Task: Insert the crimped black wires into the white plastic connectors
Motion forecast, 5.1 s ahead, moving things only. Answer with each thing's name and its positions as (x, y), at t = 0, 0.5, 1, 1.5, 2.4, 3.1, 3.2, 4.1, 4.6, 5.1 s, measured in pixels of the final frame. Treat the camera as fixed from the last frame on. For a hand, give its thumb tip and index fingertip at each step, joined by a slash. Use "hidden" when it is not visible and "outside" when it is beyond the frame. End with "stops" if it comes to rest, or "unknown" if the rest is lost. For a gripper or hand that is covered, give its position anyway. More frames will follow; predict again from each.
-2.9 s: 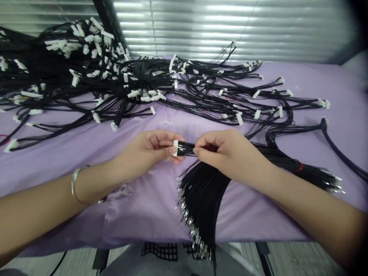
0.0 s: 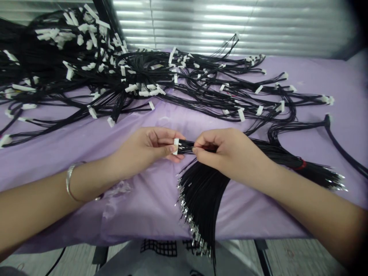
black wire harness with white connectors: (253, 130) (253, 130) (254, 130) (254, 130) (255, 131) (266, 130) (268, 129) (258, 130) stops
left hand: (183, 149)/(188, 143) (182, 149)/(189, 144) (182, 149)/(189, 143) (183, 148)/(188, 142) (184, 150)/(189, 142) (182, 148)/(189, 139) (183, 148)/(189, 139) (177, 140)/(179, 133) (178, 144)/(184, 139) (179, 148)/(180, 138)
right hand: (197, 152)/(198, 159) (196, 151)/(198, 159) (193, 150)/(194, 157) (193, 150)/(195, 156) (189, 149)/(190, 158) (189, 146)/(187, 153) (188, 146)/(187, 154) (194, 159)/(190, 159) (196, 148)/(196, 150) (191, 147)/(194, 152)

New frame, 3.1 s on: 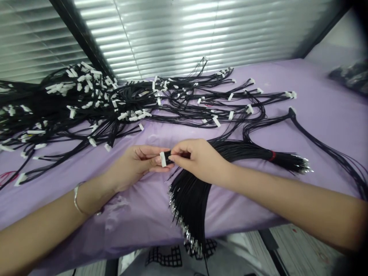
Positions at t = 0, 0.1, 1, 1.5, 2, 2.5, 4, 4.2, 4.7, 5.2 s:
black wire harness with white connectors: (228, 134) (229, 133) (220, 136) (220, 135) (220, 136) (221, 132) (222, 131) (222, 130) (218, 135) (215, 136)
left hand: (167, 160)/(172, 151) (167, 160)/(172, 151) (163, 154)/(164, 147) (163, 157)/(168, 152) (165, 160)/(165, 152) (165, 159)/(165, 153) (165, 158)/(169, 153) stops
right hand: (172, 157)/(173, 164) (171, 158)/(173, 164) (179, 168)/(177, 168) (178, 158)/(178, 159) (175, 157)/(179, 161) (173, 160)/(177, 166) (179, 159)/(179, 164) stops

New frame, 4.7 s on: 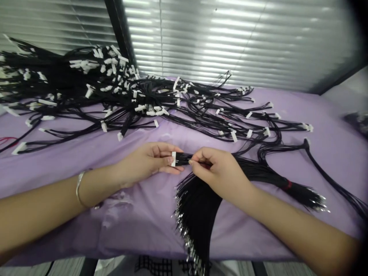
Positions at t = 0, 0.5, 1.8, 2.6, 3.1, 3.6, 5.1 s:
black wire harness with white connectors: (244, 151) (242, 151) (242, 152) (243, 151) (243, 151) (244, 151) (232, 155)
left hand: (179, 159)/(184, 154) (180, 159)/(184, 154) (180, 159)/(185, 155) (177, 156)/(181, 149) (178, 158)/(182, 152) (178, 157)/(181, 150) (174, 152)/(181, 142)
right hand: (193, 163)/(192, 168) (193, 163)/(192, 169) (186, 165)/(183, 169) (193, 168)/(190, 169) (191, 163)/(192, 166) (189, 161)/(192, 167) (244, 149)/(221, 149)

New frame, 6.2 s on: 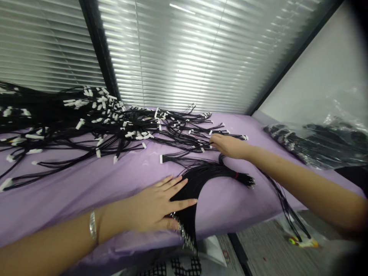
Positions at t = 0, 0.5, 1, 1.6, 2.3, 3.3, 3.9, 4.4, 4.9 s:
black wire harness with white connectors: (198, 151) (272, 148) (277, 174) (281, 186) hidden hidden hidden hidden hidden
bunch of black harnesses with stacked white connectors: (267, 176) (267, 176) (267, 176) (257, 162) (260, 159) stops
left hand: (182, 233)/(197, 201) (178, 232)/(194, 201) (178, 236)/(197, 208) (174, 264)/(197, 231) (178, 225)/(191, 192) (132, 200)/(135, 173) (33, 215)/(43, 186) (148, 158)/(155, 165) (152, 152)/(159, 153)
right hand: (212, 146)/(210, 148) (291, 150)/(291, 150) (280, 163)/(283, 164) (240, 154)/(244, 158) (217, 182)/(199, 166) (212, 227)/(200, 193) (230, 216)/(221, 189) (203, 148)/(205, 147) (220, 109)/(224, 104)

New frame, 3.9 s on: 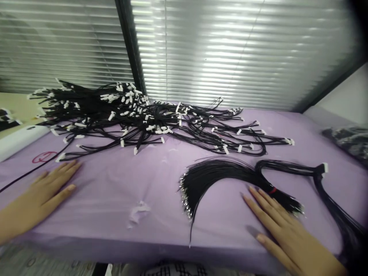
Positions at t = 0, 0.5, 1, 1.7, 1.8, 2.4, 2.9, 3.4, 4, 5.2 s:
black wire harness with white connectors: hidden hidden (227, 116) (246, 98) (246, 94) (204, 146) (193, 139) (196, 142) (201, 142) (205, 148)
single crimped black wire: hidden hidden hidden hidden hidden hidden hidden (203, 159) (204, 157) (190, 163)
left hand: (75, 187)/(82, 165) (162, 154)/(169, 162) (169, 148)/(176, 149) (176, 155)/(178, 150) (177, 157)/(179, 150) (170, 150)/(172, 150) (168, 150)/(169, 148) (168, 149)/(170, 150) (175, 156)/(179, 156) (181, 164)/(182, 160)
right hand: (255, 237)/(247, 201) (227, 149)/(230, 148) (258, 101)/(265, 95) (326, 45)/(352, 30) (328, 41)/(358, 23) (245, 126)/(247, 117) (221, 158)/(217, 137) (207, 162)/(206, 159) (210, 158)/(207, 158) (191, 163)/(193, 172)

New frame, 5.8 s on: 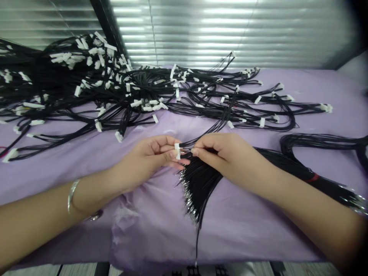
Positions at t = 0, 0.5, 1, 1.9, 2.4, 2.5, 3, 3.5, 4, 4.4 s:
right hand: (196, 151)/(196, 161) (195, 151)/(196, 158) (194, 151)/(194, 157) (194, 150)/(193, 154) (195, 151)/(192, 161) (194, 151)/(191, 161) (194, 151)/(193, 160) (190, 152)/(188, 159) (187, 153)/(186, 159) (195, 150)/(193, 153)

